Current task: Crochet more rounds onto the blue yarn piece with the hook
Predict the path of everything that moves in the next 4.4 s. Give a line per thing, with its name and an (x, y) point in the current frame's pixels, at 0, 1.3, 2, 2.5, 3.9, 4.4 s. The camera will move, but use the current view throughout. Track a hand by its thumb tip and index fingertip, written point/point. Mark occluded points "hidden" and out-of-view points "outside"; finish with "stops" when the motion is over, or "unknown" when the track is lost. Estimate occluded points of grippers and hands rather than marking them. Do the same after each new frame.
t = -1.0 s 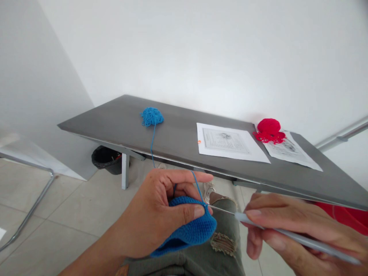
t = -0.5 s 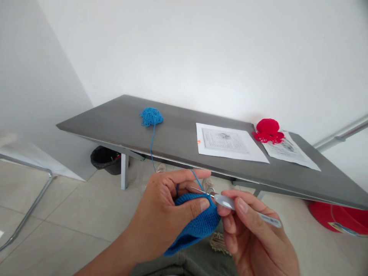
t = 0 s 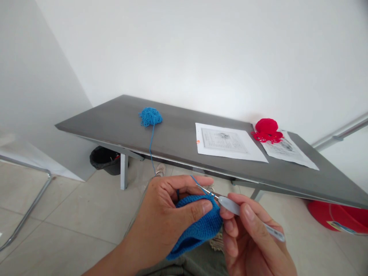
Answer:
left hand: (216, 201)/(215, 192) (217, 208)/(217, 187) (213, 201)/(205, 165) (206, 191)/(215, 186) (213, 195)/(209, 169) (215, 197)/(213, 171)
right hand: (240, 207)/(230, 196) (247, 211)/(236, 204) (244, 208)/(233, 200) (231, 217)/(232, 207) (235, 229)/(234, 213) (244, 226)/(243, 210)

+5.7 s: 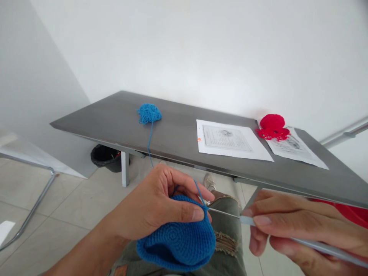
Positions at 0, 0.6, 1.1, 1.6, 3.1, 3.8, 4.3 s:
left hand: (214, 216)/(216, 201) (217, 201)/(217, 199) (223, 204)/(217, 191) (220, 206)/(217, 189) (212, 210)/(213, 210) (210, 216)/(213, 218) (214, 214)/(213, 176)
right hand: (279, 251)/(260, 226) (235, 205)/(229, 193) (240, 206)/(233, 195) (241, 208)/(233, 196) (278, 213)/(259, 217) (276, 194)/(260, 224) (278, 240)/(278, 234)

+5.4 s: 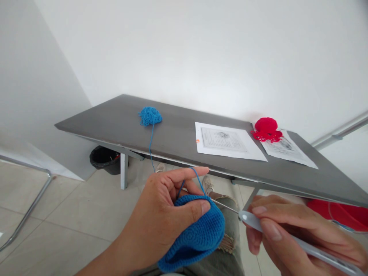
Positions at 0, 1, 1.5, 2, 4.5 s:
left hand: (213, 201)/(211, 172) (215, 206)/(206, 162) (208, 197)/(203, 163) (205, 193)/(198, 159) (210, 218)/(209, 175)
right hand: (253, 214)/(257, 212) (257, 218)/(251, 213) (248, 222)/(250, 222) (234, 226)/(228, 222) unknown

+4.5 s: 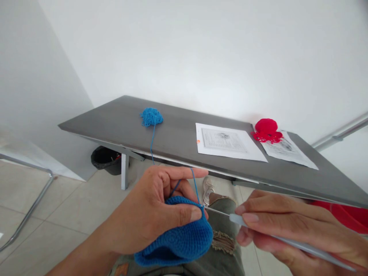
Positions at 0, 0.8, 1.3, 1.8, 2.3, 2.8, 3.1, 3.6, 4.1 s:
left hand: (211, 214)/(209, 173) (209, 217)/(213, 183) (212, 226)/(217, 190) (214, 221)/(219, 187) (215, 207)/(210, 174) (217, 211)/(212, 175) (217, 208)/(215, 176) (213, 198)/(206, 163) (213, 189)/(203, 166)

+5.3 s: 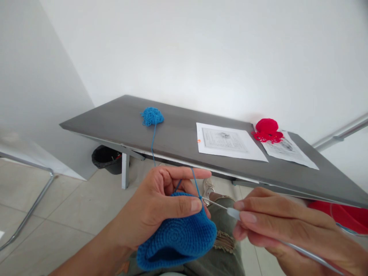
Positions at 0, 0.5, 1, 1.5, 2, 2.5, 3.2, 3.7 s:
left hand: (212, 202)/(214, 173) (216, 218)/(222, 185) (219, 218)/(224, 183) (218, 223)/(222, 195) (219, 209)/(217, 188) (223, 210)/(215, 189) (226, 225)/(216, 182) (228, 241)/(222, 188)
right hand: (254, 240)/(250, 222) (265, 251)/(249, 225) (270, 242)/(252, 217) (274, 257)/(252, 231) (245, 198)/(231, 195) (238, 205)/(229, 197) (247, 214)/(237, 204) (263, 224)/(248, 215)

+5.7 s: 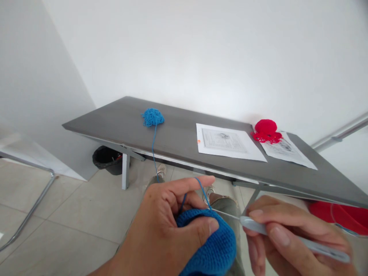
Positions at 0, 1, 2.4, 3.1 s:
left hand: (218, 217)/(219, 190) (215, 179)/(206, 163) (212, 167)/(205, 158) (215, 170)/(206, 157)
right hand: (264, 223)/(254, 213) (227, 192)/(226, 188) (222, 184)/(224, 174) (223, 184)/(224, 177)

